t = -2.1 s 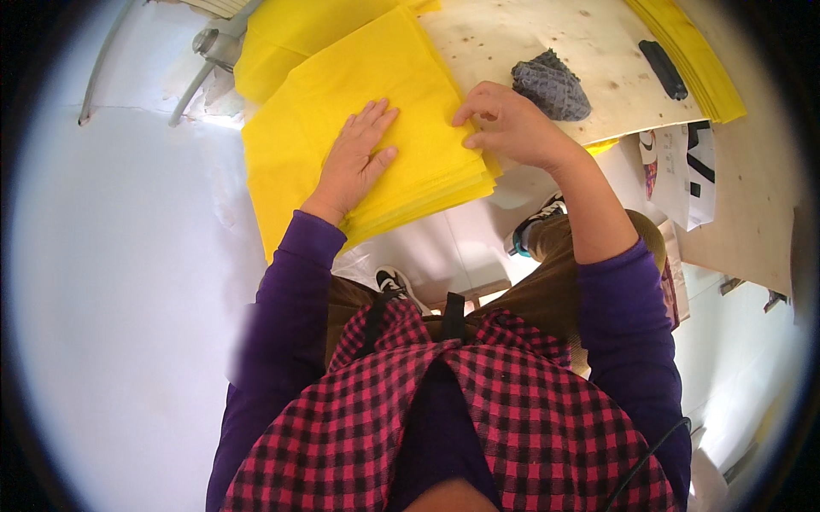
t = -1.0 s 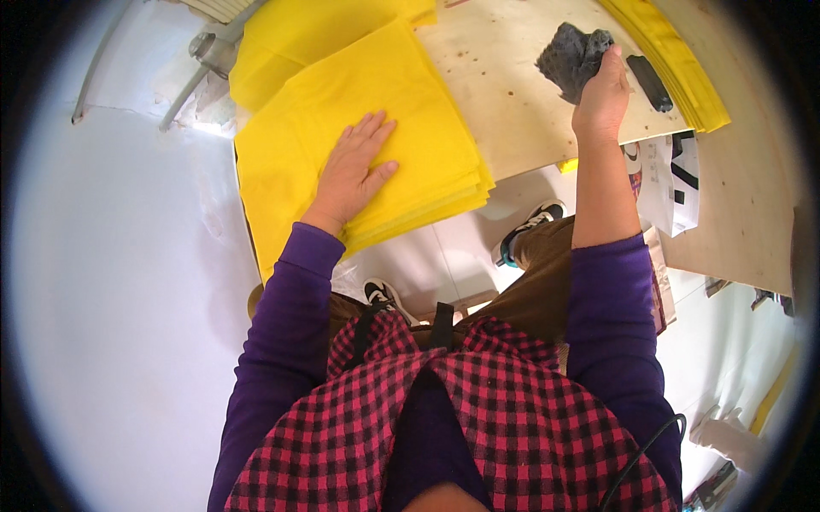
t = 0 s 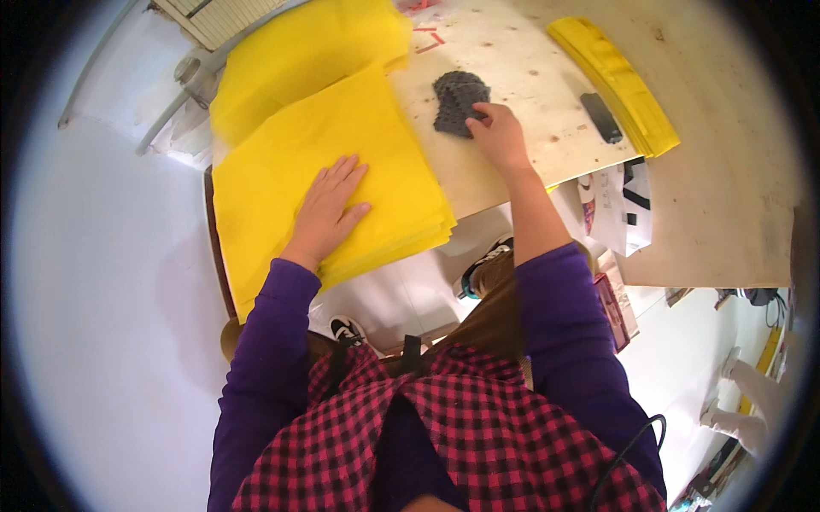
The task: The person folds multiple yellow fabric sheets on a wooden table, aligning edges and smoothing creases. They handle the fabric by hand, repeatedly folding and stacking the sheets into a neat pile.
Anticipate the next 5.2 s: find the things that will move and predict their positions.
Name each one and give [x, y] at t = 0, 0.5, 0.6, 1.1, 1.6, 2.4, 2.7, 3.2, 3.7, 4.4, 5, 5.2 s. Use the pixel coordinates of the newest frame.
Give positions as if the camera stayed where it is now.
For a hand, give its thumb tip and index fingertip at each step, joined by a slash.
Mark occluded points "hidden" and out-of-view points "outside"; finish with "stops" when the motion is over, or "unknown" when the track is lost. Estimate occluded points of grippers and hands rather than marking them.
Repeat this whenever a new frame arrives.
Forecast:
dark gray textured cloth: [460, 102] [463, 102] [463, 102] [463, 102] [463, 102] [463, 102] [463, 102] [463, 102] [448, 101] [451, 88] stops
left hand: [364, 205]/[360, 167] [361, 199]/[361, 165] [362, 195]/[363, 161] [355, 184]/[356, 151] [307, 207]/[311, 173] unknown
right hand: [469, 121]/[477, 104] [567, 147]/[580, 130] [607, 168]/[616, 154] [527, 257]/[552, 230] [506, 249]/[526, 224] [505, 246]/[521, 220] [498, 258]/[512, 228] [524, 162]/[528, 172] [448, 101]/[447, 90] [449, 57]/[449, 56] [450, 104]/[453, 103] [449, 101]/[452, 101]

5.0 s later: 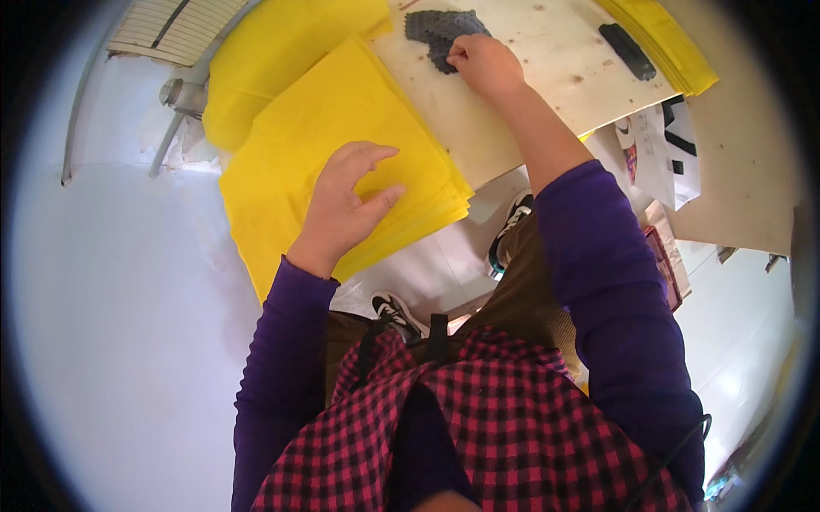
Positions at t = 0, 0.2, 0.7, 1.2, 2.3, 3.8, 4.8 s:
left hand: [396, 193]/[392, 158] [409, 207]/[402, 164] [393, 191]/[392, 175] [391, 185]/[390, 177] [400, 192]/[391, 165] [389, 174]/[383, 170] [389, 179]/[386, 168]
right hand: [449, 58]/[453, 56] [447, 54]/[451, 54] [447, 95]/[448, 93] [447, 156]/[437, 141] [423, 150]/[425, 140] [446, 173]/[437, 160] [452, 175]/[443, 158]

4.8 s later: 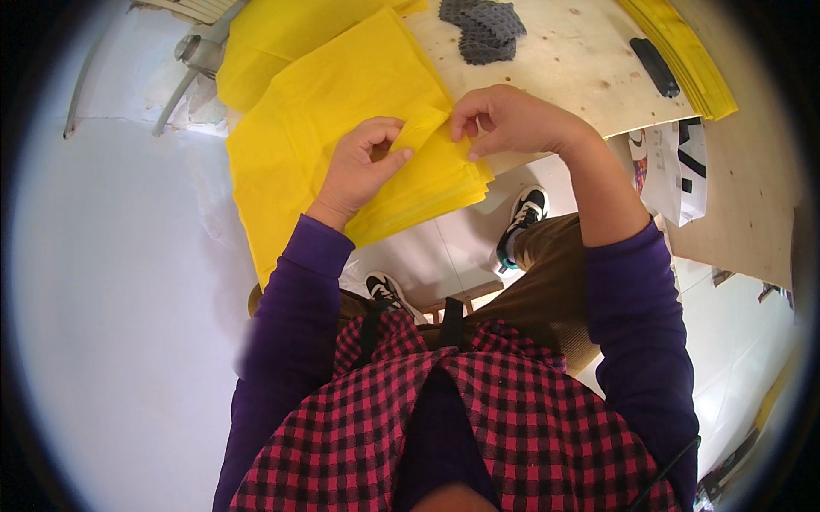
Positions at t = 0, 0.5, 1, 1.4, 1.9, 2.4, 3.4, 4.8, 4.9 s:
left hand: [407, 154]/[405, 143] [411, 154]/[405, 145] [411, 163]/[408, 133] [406, 153]/[404, 133] [406, 155]/[405, 136] [410, 153]/[405, 135] [408, 147]/[407, 132] stops
right hand: [473, 157]/[466, 139] [458, 138]/[459, 129] [451, 121]/[451, 112] [470, 151]/[462, 140] [460, 134]/[460, 131] [439, 111]/[442, 107] [466, 147]/[461, 140] stops

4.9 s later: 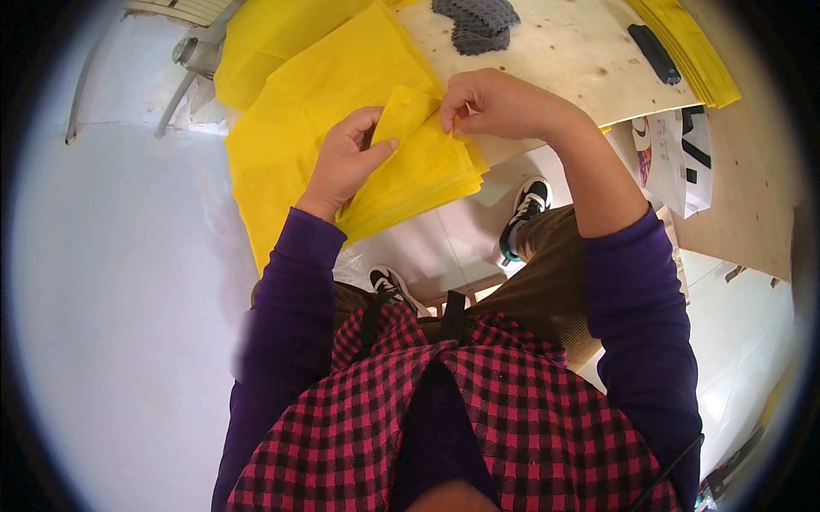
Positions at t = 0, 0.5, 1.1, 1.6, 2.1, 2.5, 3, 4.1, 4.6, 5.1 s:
left hand: [397, 144]/[400, 119] [398, 145]/[401, 120] [398, 143]/[397, 124] [399, 144]/[396, 128] [396, 141]/[396, 124] [391, 136]/[393, 127] [388, 133]/[395, 122] [394, 132]/[399, 118] [401, 136]/[400, 124] [397, 163]/[382, 138]
right hand: [465, 135]/[456, 127] [440, 117]/[440, 111] [429, 105]/[433, 101] [426, 113]/[431, 103] [422, 108]/[428, 100] [460, 56]/[468, 57] [480, 29]/[487, 30] [451, 138]/[448, 135] [434, 126]/[435, 120] [423, 114]/[425, 109]

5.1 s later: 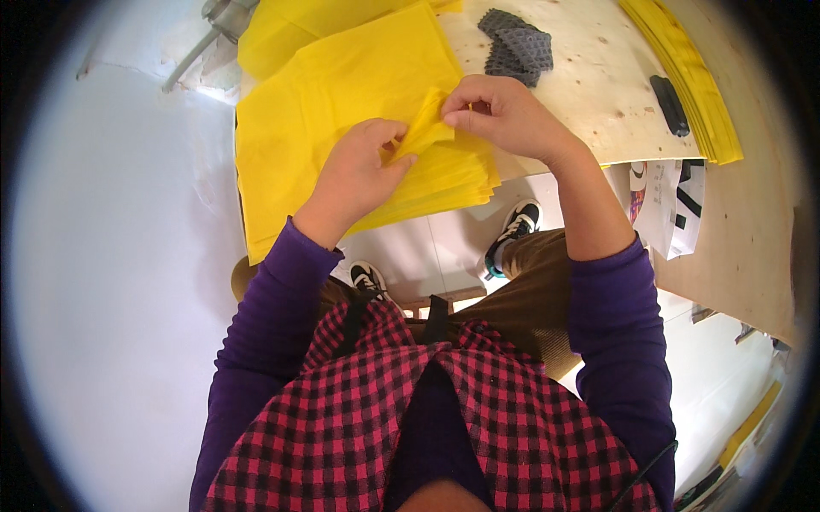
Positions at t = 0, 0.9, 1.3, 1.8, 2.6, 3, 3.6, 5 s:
bunch of yellow fabric sheets: [356, 108] [360, 101] [359, 102] [356, 97] [360, 94] [363, 100] [361, 103] [324, 128]
left hand: [414, 162]/[403, 134] [367, 111]/[365, 109] [379, 119]/[383, 108] [379, 118]/[374, 109] [410, 134]/[416, 116] [410, 157]/[420, 136] [417, 149]/[414, 129] [274, 225]/[239, 206]
right hand: [451, 119]/[452, 115] [486, 93]/[484, 90] [498, 143]/[473, 125] [484, 122]/[474, 120] [478, 139]/[470, 129] [478, 140]/[468, 131] [468, 129]/[457, 101] [486, 117]/[478, 103]

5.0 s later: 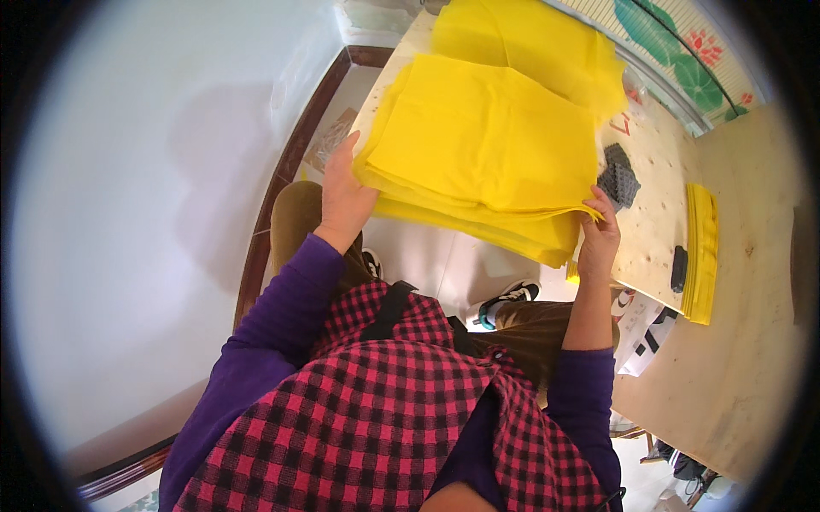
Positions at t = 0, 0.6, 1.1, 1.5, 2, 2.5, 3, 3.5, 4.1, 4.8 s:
bunch of yellow fabric sheets: [484, 138] [481, 139] [484, 145] [483, 143] [485, 141] [483, 140] [453, 128] [443, 123] [447, 110] [441, 121]
left hand: [373, 173]/[356, 134] [362, 162]/[356, 140] [372, 147]/[371, 139] [387, 154]/[381, 130] [377, 171]/[379, 136] [375, 170]/[377, 136] [374, 179]/[383, 145] [375, 178]/[384, 143] [378, 179]/[385, 142] [381, 179]/[391, 146]
right hand: [580, 212]/[584, 201] [577, 225]/[583, 212] [585, 223]/[586, 211] [594, 229]/[590, 209] [600, 222]/[596, 206] [590, 207]/[597, 199] [404, 180]/[408, 159] [406, 161]/[415, 155] [429, 142]/[437, 139] [400, 182]/[403, 168]

